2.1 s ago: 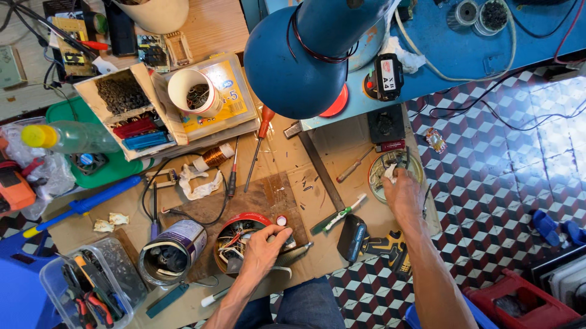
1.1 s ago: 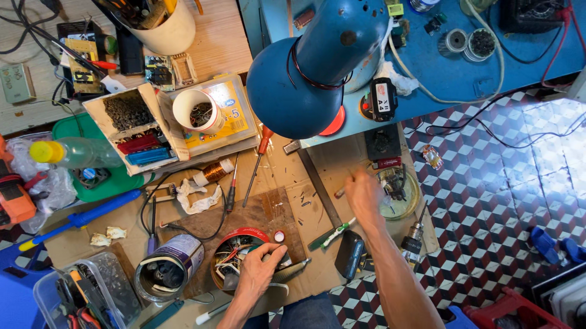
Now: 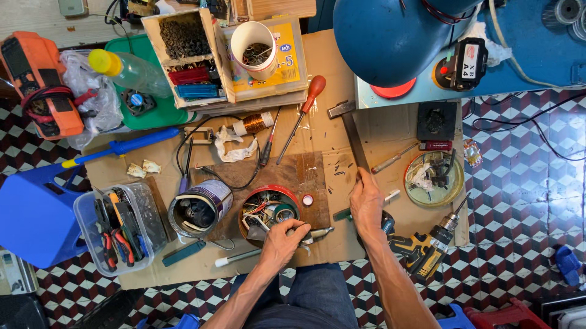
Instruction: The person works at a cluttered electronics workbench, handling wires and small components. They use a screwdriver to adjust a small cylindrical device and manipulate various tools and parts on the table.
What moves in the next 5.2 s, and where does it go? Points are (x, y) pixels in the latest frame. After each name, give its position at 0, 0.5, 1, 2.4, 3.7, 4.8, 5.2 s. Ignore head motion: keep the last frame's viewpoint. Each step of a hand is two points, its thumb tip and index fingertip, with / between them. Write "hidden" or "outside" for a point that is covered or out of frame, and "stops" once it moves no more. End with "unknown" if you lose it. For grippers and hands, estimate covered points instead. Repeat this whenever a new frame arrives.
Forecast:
hammer with dark wooden handle: (353, 139) (366, 140) stops
small dark green packet: (305, 237) (303, 237) (304, 236) (298, 223) (303, 227) (301, 227) (307, 225)
bunch of small dark scraps: (340, 169) (340, 169) (340, 169) hidden (335, 169) (379, 174) (396, 175)
left hand: (307, 227)/(305, 228) (304, 228)/(302, 230) (305, 226)/(302, 227) (294, 215)/(295, 216) (300, 216)/(300, 215) (299, 216)/(298, 215) (305, 214)/(303, 213)
right hand: (361, 181)/(360, 169) (351, 200)/(352, 179) (358, 187)/(356, 181) (328, 157)/(309, 140) (339, 174)/(340, 160) (338, 176)/(331, 164) (391, 175)/(395, 174)

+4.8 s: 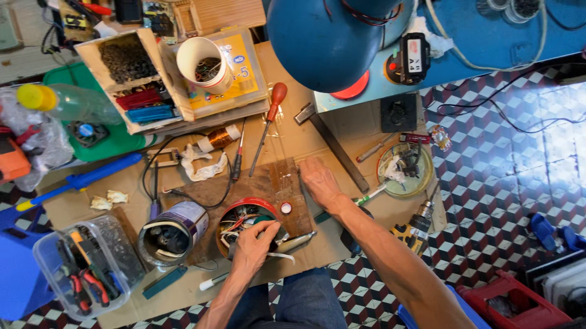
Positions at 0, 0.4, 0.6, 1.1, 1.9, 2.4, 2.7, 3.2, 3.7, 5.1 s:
small dark green packet: (279, 236) (285, 233) (299, 233) (291, 229) (286, 229) (303, 219) (313, 203) (325, 204) (325, 226) (333, 246)
bunch of small dark scraps: (350, 173) (367, 172) (410, 173) hidden hidden hidden hidden hidden hidden hidden
left hand: (276, 225)/(276, 224) (281, 223)/(280, 222) (296, 223)/(295, 223) (286, 221)/(286, 220) (282, 221)/(281, 220) (299, 210)/(297, 208) (306, 201)/(307, 197) (317, 202)/(320, 201) (296, 238)/(300, 216) (321, 261)/(322, 255)
right hand: (311, 180)/(303, 169) (361, 173)/(365, 171) (413, 172)/(414, 170) (319, 183)/(321, 178) (302, 167)/(305, 158) (317, 166)/(324, 159) (400, 171)/(401, 172) (403, 185)/(405, 179) (337, 224)/(337, 203) (342, 239)/(333, 227)

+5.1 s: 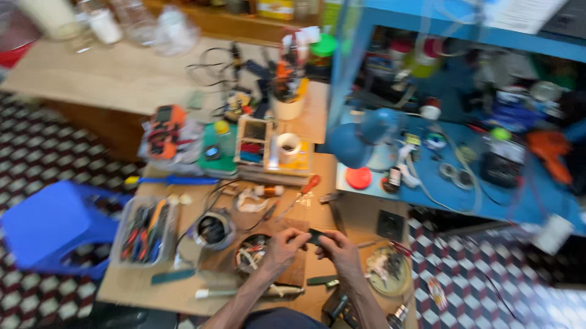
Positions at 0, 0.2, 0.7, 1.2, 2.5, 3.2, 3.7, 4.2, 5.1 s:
small dark green packet: (315, 238) (295, 236) (270, 180) hidden hidden hidden hidden hidden hidden
blue lighter: (251, 158) (251, 158) (251, 158) (251, 158) hidden (259, 126) (282, 169) (273, 149) (258, 146)
left hand: (307, 234)/(307, 239) (285, 235)/(287, 240) (227, 221)/(234, 223) (200, 210)/(199, 198) (246, 147)/(249, 157) (245, 145)/(250, 155) (250, 151)/(251, 135) (250, 146)/(251, 139) (244, 162)/(240, 135)
right hand: (322, 237)/(318, 234) (303, 237)/(300, 235) (274, 180)/(274, 178) (250, 150)/(248, 148) (244, 134)/(245, 119) (249, 125)/(252, 115) (277, 158)/(286, 159) (270, 140)/(279, 142) (252, 155)/(259, 132)

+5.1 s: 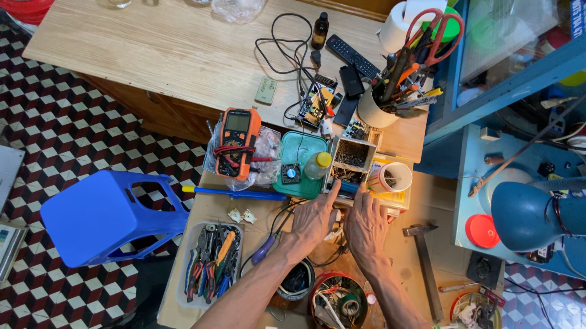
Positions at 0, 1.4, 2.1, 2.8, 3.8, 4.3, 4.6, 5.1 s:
thin screwdriver with black and red handle: (350, 236) (350, 236) (350, 236) (350, 236) (451, 286) (474, 266) stops
small black cylindrical device: hidden (376, 279) (442, 296) (339, 241) (425, 226) (439, 218) (434, 222) (434, 223)
blue lighter: (348, 187) (332, 171) stops
small red cap: hidden (376, 270) hidden hidden hidden (443, 226) (432, 225) hidden
left hand: (334, 212)/(334, 178) (379, 286)/(374, 264) (430, 294)/(422, 282) (328, 243)/(329, 242) (424, 234)/(423, 221) (442, 217)/(437, 210) (429, 217)/(426, 212) (434, 220)/(423, 208)
right hand: (348, 209)/(365, 183) (389, 305)/(389, 282) (454, 312)/(454, 294) (357, 250)/(355, 247) (452, 293)/(435, 284) (472, 274)/(460, 258) stops

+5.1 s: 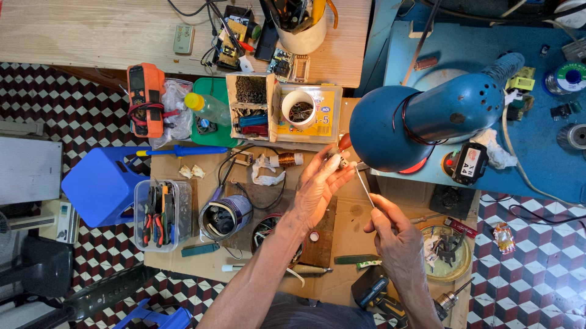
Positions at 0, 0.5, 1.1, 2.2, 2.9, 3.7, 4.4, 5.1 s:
thin screwdriver with black and red handle: (375, 207) (367, 207) (367, 209) (365, 211) (360, 209) (342, 201) (340, 223) (345, 225)
small black cylindrical device: (342, 163) (341, 164) (342, 168) (338, 170) (340, 170) (332, 183) (327, 217) (319, 234)
left hand: (332, 159)/(336, 147) (332, 164)/(332, 151) (333, 165)/(337, 157) (331, 167)/(340, 156) (334, 171)/(341, 155) (326, 173)/(336, 160) (326, 204)/(333, 191) (327, 241)/(329, 215)
right hand: (375, 213)/(371, 197) (368, 214)/(363, 198) (363, 215)/(363, 197) (361, 215)/(362, 196) (359, 214)/(358, 198) (343, 220)/(346, 196) (336, 233)/(342, 209) (331, 229)/(330, 225)

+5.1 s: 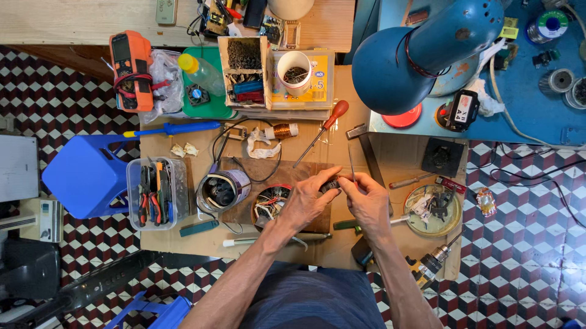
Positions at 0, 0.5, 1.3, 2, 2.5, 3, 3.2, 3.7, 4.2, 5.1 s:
thin screwdriver with black and red handle: (353, 177) (344, 180) (369, 168) (375, 174) (379, 170) (383, 162) (383, 162) (384, 160) (380, 161) (376, 163)
small black cylindrical device: (330, 186) (314, 185) (305, 182) (329, 163) (346, 150) (353, 145) (354, 145) (351, 149) stops
tiny round metal part: hidden hidden hidden (365, 165) (368, 161) (374, 151) (374, 149) (365, 155) (360, 156) hidden
left hand: (338, 191)/(338, 166) (319, 190)/(315, 177) (312, 186)/(307, 173) (335, 168)/(330, 154) (354, 155)/(349, 141) (361, 151)/(355, 136) (361, 151)/(355, 137) (356, 155)/(353, 139) stops
right hand: (341, 180)/(339, 178) (337, 177)/(333, 187) (371, 174)/(373, 164) (370, 171)/(364, 167) (378, 166)/(369, 164) (384, 153)/(375, 156) (386, 152)/(377, 156) (381, 153)/(374, 154) (375, 156)/(369, 149) (372, 158)/(363, 152)

